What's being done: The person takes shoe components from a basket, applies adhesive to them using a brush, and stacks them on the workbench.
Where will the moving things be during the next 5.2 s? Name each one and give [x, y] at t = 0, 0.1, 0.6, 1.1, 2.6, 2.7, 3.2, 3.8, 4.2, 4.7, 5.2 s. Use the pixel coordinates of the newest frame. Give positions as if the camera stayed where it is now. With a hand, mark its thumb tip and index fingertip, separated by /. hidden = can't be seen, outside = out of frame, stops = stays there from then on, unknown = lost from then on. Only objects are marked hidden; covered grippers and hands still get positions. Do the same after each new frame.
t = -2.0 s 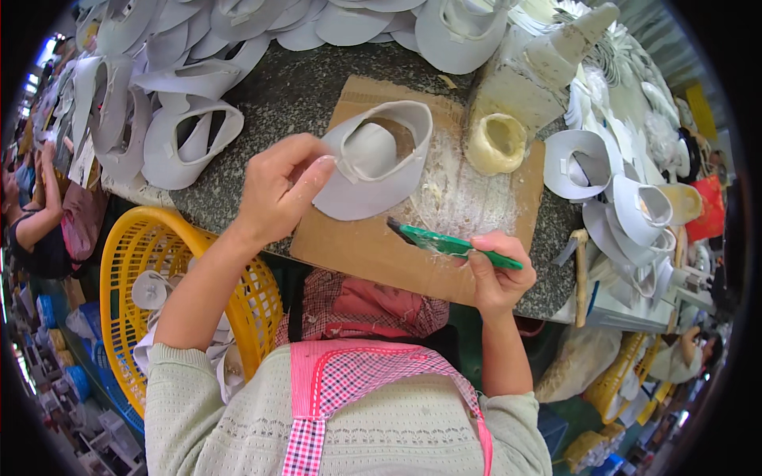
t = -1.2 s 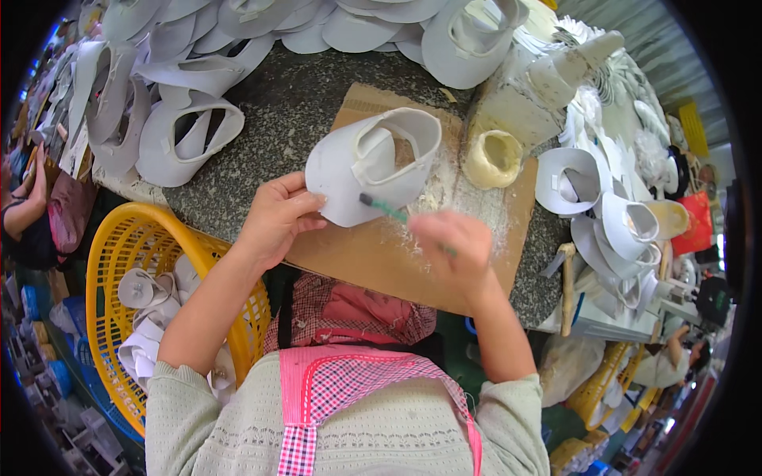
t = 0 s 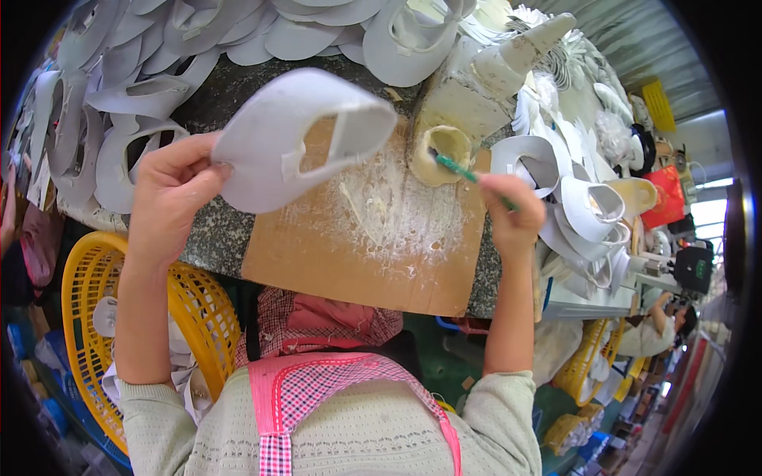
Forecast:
green glue brush: [467, 175] [516, 186] [371, 188] [476, 208] [408, 208] [375, 203] [274, 227] [322, 243] [394, 253] [392, 266] [390, 253]
white shoe upper: [298, 138] [297, 162] [337, 160] [306, 170] [304, 204] [301, 205] [297, 205] [300, 206] [294, 204] [184, 33] hidden
left hand: [218, 172]/[235, 143] [227, 170]/[248, 147] [300, 144]/[328, 123] [321, 255]/[322, 244] [292, 278]/[301, 261] [292, 279]/[302, 261] [297, 288]/[300, 274] [300, 291]/[301, 273] [291, 265]/[298, 256] [151, 12]/outside unknown
right hand: [507, 185]/[508, 176] [531, 198]/[536, 190] [389, 215]/[383, 204] [505, 206]/[503, 197] [444, 206]/[447, 194] [404, 203]/[404, 192] [313, 214]/[299, 212] [335, 241]/[321, 237] [409, 239]/[409, 232] [417, 243]/[419, 234] [418, 238]/[418, 228]

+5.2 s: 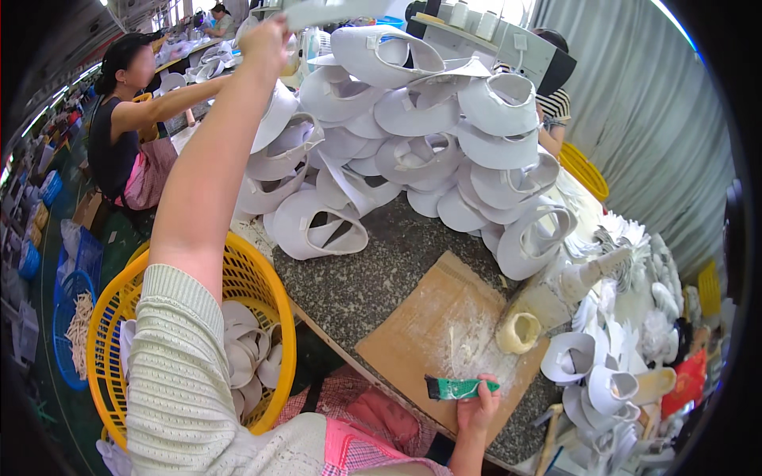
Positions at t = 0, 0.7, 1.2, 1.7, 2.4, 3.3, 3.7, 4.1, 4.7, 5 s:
green glue brush: [460, 388] [463, 390] [479, 401] [539, 412] [555, 368] [482, 354] [491, 349] [492, 349] [489, 358] [495, 365]
white shoe upper: hidden hidden [238, 332] [245, 260] [428, 344] [421, 341] stops
left hand: [288, 21]/[287, 17] [240, 82]/[241, 84] [229, 335]/[225, 321] [200, 270]/[196, 253] [395, 378]/[409, 352] [406, 363]/[401, 347] [406, 362]/[401, 348] [401, 362]/[403, 348] [406, 358]/[396, 347] [406, 358]/[394, 347]
right hand: [484, 383]/[485, 377] [487, 387]/[488, 378] [504, 395]/[502, 386] [551, 391]/[548, 383] [560, 371]/[562, 366] [499, 355]/[502, 349] [516, 348]/[514, 342] [517, 359]/[517, 351] [510, 382]/[511, 377] [512, 390]/[515, 384]

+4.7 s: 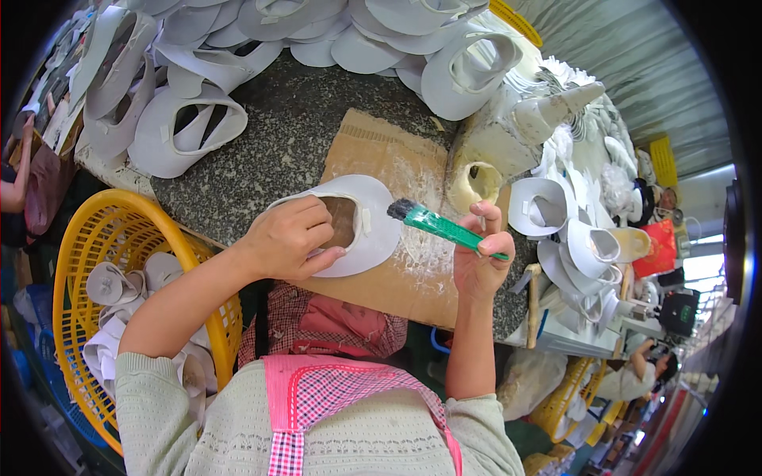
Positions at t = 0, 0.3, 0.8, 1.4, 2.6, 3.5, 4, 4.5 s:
green glue brush: [445, 228] [455, 236] [418, 233] [410, 250] [478, 252] [404, 195] [365, 287] [383, 277]
white shoe upper: [343, 224] [343, 223] [340, 227] [344, 232] [312, 193] [326, 209] [313, 185] [322, 188]
left hand: [336, 251]/[318, 241] [336, 250]/[317, 240] [328, 275]/[331, 253] [312, 284]/[321, 258] [285, 211]/[293, 196] [353, 238]/[358, 209] [266, 152]/[324, 173] [273, 131]/[341, 160]
right hand: [481, 257]/[482, 251] [487, 268]/[488, 258] [437, 241]/[439, 230] [415, 271]/[414, 264] [505, 251]/[499, 247] [423, 197]/[421, 187] [401, 273]/[396, 275] [415, 269]/[420, 257]

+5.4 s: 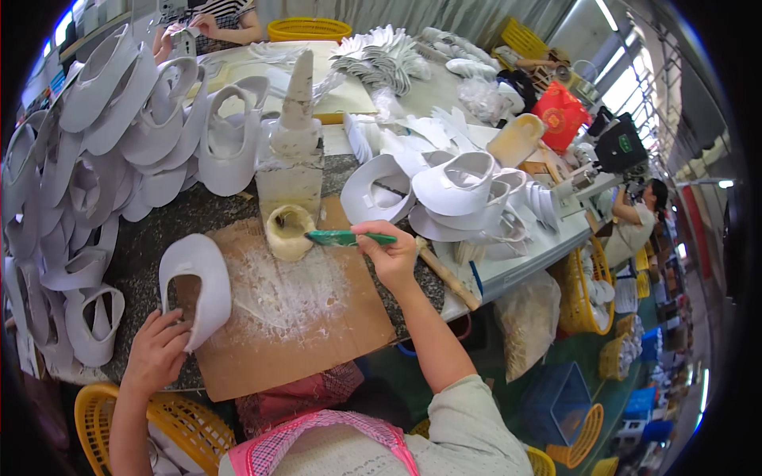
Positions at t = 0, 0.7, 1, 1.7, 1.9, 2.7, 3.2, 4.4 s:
green glue brush: [348, 238] [240, 286] [231, 300] [266, 340] [231, 354] [264, 359] [313, 212] [278, 286]
white shoe upper: [198, 286] [207, 317] [206, 317] [207, 319] [214, 313] [212, 320] [224, 310] [188, 275]
left hand: [180, 354]/[186, 340] [135, 301]/[205, 279] [128, 302]/[202, 281] [169, 355]/[163, 346] [178, 350]/[175, 341] [193, 362]/[190, 346] [200, 343]/[205, 328] [159, 287]/[167, 261]
right hand: [356, 241]/[354, 232] [263, 298]/[259, 288] [264, 294]/[260, 291] [277, 338]/[273, 327] [243, 355]/[236, 343] [294, 327]/[286, 319] [323, 210]/[318, 201] [296, 268]/[289, 262]

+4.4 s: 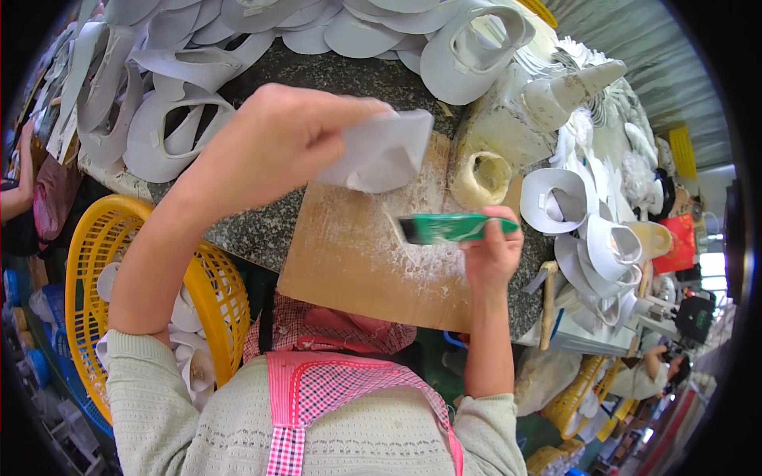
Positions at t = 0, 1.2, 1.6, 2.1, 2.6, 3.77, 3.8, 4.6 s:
green glue brush: [455, 227] [419, 218] [330, 223] [340, 219] [404, 246] [412, 280] [414, 282] [514, 291]
white shoe upper: [379, 151] [350, 202] [349, 201] [353, 202] [349, 204] [522, 31] [524, 36] [507, 35]
left hand: [346, 143]/[383, 122] [310, 272]/[327, 252] [316, 278]/[326, 259] [313, 284]/[321, 267] [309, 283]/[319, 267] outside [477, 2]/[459, 6] [412, 325]/[443, 312]
right hand: [488, 226]/[483, 214] [433, 212]/[429, 201] [365, 221]/[352, 214] [370, 231]/[358, 223] [409, 251]/[403, 241] [436, 263]/[428, 257] [437, 265]/[430, 259] [532, 284]/[529, 277]

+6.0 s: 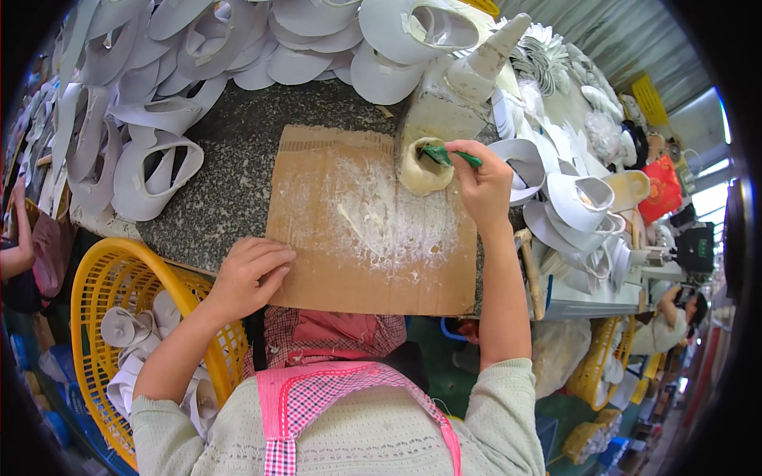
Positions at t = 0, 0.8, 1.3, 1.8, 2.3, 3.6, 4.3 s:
green glue brush: [448, 156] [454, 157] [475, 153] [466, 154] [462, 154] [483, 200] [488, 209]
left hand: [283, 269]/[290, 256] [285, 272]/[292, 261] [283, 274]/[292, 262] [283, 277]/[292, 264] [285, 274]/[293, 263] [282, 274]/[290, 263] [149, 347]/[143, 336]
right hand: [457, 154]/[455, 146] [466, 149]/[463, 144] [491, 147]/[488, 139] [483, 141]/[478, 137] [480, 141]/[474, 137] [508, 189]/[502, 181] [506, 204]/[506, 195]

